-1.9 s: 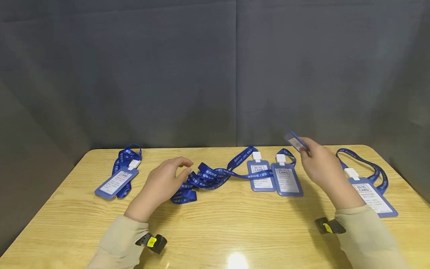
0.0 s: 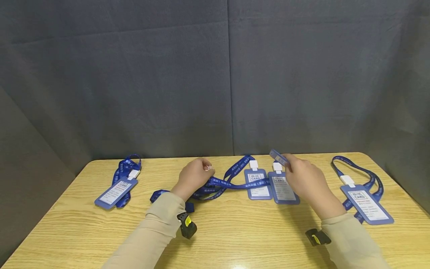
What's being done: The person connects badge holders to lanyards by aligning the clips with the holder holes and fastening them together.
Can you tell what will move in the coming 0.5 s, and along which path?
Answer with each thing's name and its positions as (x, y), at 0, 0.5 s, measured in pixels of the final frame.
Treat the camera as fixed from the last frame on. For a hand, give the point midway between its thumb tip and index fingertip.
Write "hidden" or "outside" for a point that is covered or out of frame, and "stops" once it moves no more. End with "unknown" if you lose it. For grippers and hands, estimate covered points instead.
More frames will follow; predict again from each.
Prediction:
blue lanyard with white clip: (196, 193) (185, 184)
left hand: (213, 166) (194, 133)

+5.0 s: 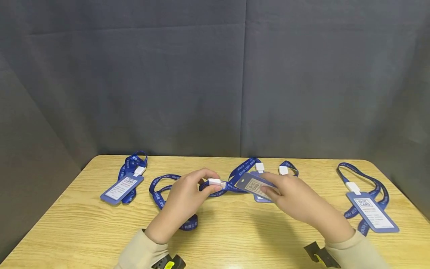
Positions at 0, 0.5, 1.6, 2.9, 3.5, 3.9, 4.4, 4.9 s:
blue ID badge holder: (257, 186) (253, 192) (253, 199) (255, 206) (252, 211) (253, 204) (255, 198) (257, 199)
blue lanyard with white clip: (161, 200) (162, 200) (167, 203) (176, 208) (178, 210) (177, 210) (173, 208) (178, 210)
left hand: (221, 180) (223, 183) (230, 190) (236, 195) (235, 202) (236, 194) (237, 197) (242, 200)
right hand: (257, 181) (252, 188) (253, 194) (250, 197) (251, 201) (249, 194) (255, 191) (259, 191)

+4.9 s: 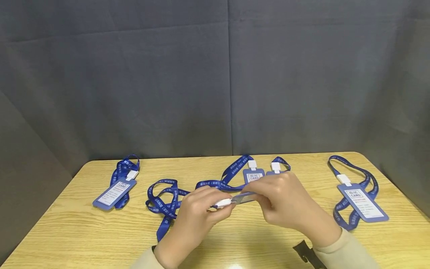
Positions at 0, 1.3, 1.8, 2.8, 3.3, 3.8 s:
blue ID badge holder: (248, 197) (256, 183) (272, 166) (316, 142) (317, 139) hidden
blue lanyard with white clip: (169, 212) (213, 188) (220, 198) (285, 177) (316, 187) hidden
left hand: (233, 199) (223, 187) (225, 189) (227, 194) stops
right hand: (250, 189) (254, 177) (268, 161) (314, 130) (322, 127) unknown

